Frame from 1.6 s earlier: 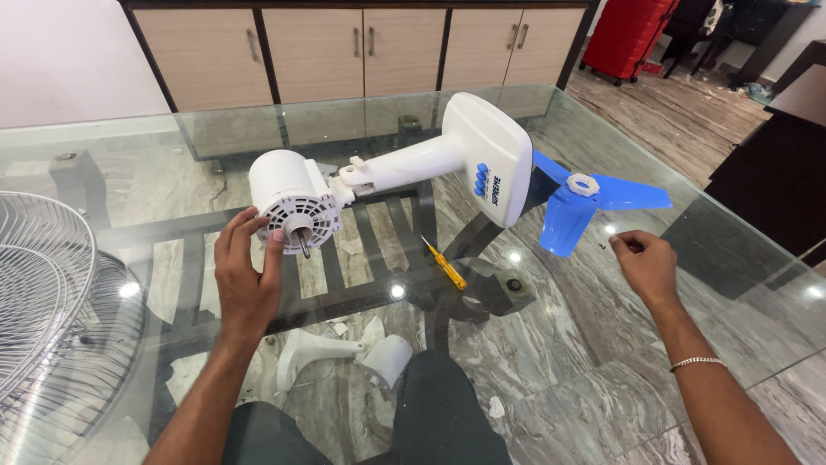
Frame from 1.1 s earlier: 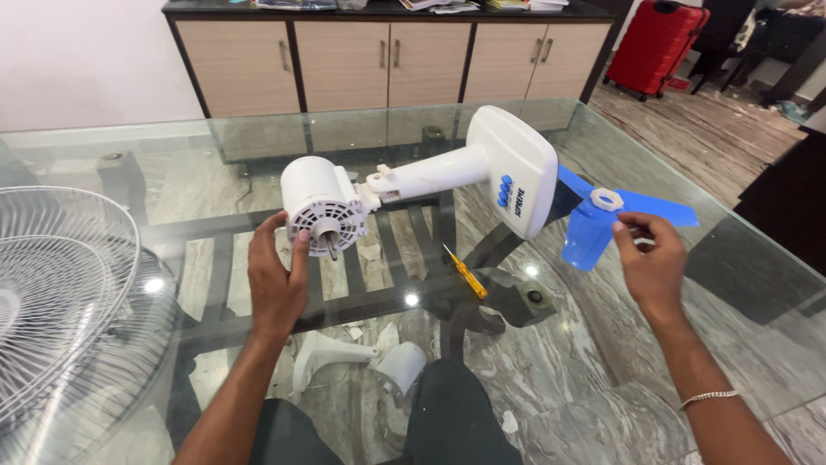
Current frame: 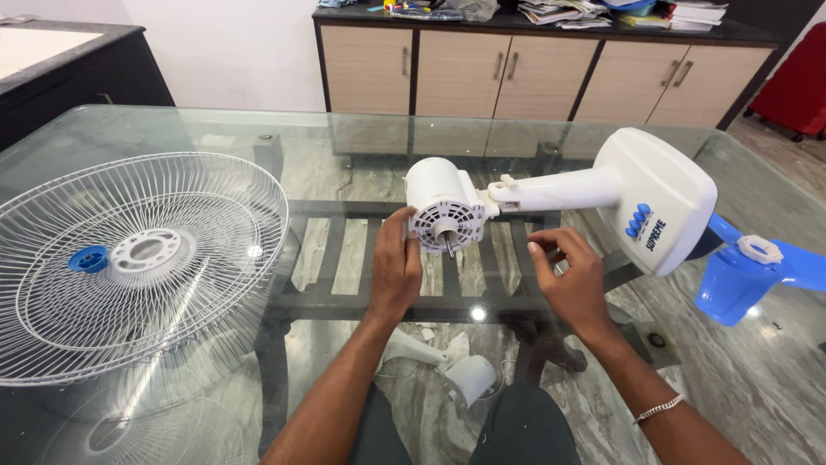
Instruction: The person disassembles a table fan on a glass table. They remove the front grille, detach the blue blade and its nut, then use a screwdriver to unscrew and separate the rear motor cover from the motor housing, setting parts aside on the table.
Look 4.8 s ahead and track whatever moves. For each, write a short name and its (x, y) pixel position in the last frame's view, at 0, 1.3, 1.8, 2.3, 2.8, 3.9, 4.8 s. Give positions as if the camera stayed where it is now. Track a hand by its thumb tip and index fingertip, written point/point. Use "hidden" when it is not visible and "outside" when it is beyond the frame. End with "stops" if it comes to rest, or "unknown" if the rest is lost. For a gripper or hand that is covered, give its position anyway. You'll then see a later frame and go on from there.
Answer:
yellow-handled screwdriver: hidden (572, 294) (563, 286) (542, 237) (511, 227) (519, 212) (509, 237)
left hand: (409, 236)/(410, 212) (457, 251)/(446, 193) (464, 244)/(454, 183) (470, 240)/(453, 184) (473, 246)/(449, 178) (462, 271)/(426, 194) (468, 263)/(425, 195)
right hand: (533, 246)/(531, 238) (560, 305)/(582, 295) (565, 297)/(576, 289) (515, 220)/(524, 191) (491, 214)/(489, 193) (502, 205)/(493, 203) (512, 240)/(516, 232)

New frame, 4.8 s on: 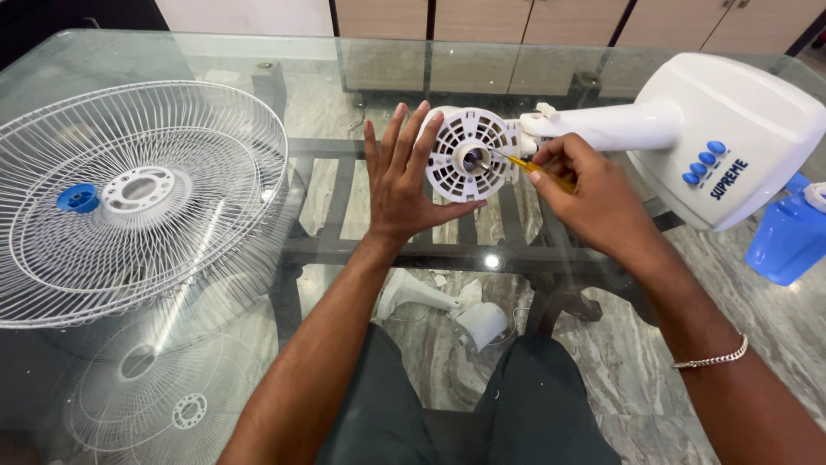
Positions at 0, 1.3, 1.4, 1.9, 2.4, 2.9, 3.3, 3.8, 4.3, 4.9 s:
yellow-handled screwdriver: (536, 171) (541, 172) (542, 172) (534, 175) (535, 167) (529, 170) (531, 172) (529, 172) (529, 176) (592, 138)
right hand: (537, 175)/(543, 166) (527, 174)/(534, 160) (526, 174)/(533, 158) (522, 175)/(528, 161) (520, 171)/(521, 158) (514, 179)/(523, 161) (514, 189)/(518, 168) (518, 192)/(520, 169) (525, 196)/(522, 172) (574, 148)/(572, 124)

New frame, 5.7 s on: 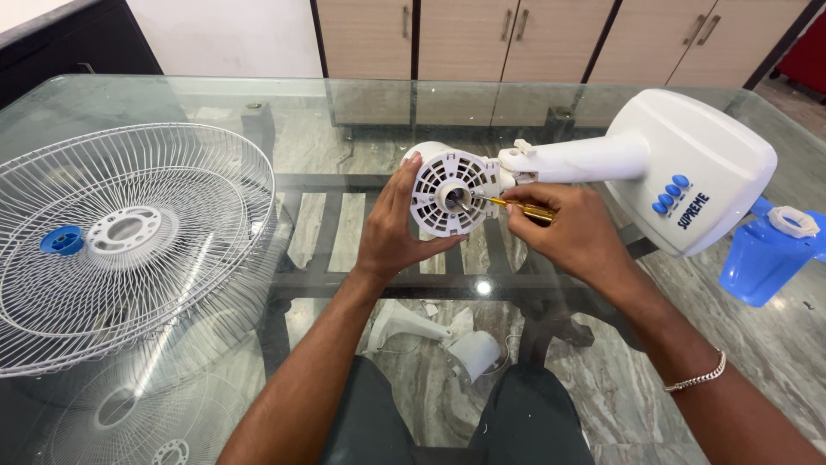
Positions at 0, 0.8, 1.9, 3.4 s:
yellow-handled screwdriver: (516, 207) (511, 212) (528, 195) (497, 209)
right hand: (513, 213)/(509, 196) (501, 218)/(503, 201) (519, 205)/(523, 185) (497, 224)/(505, 211)

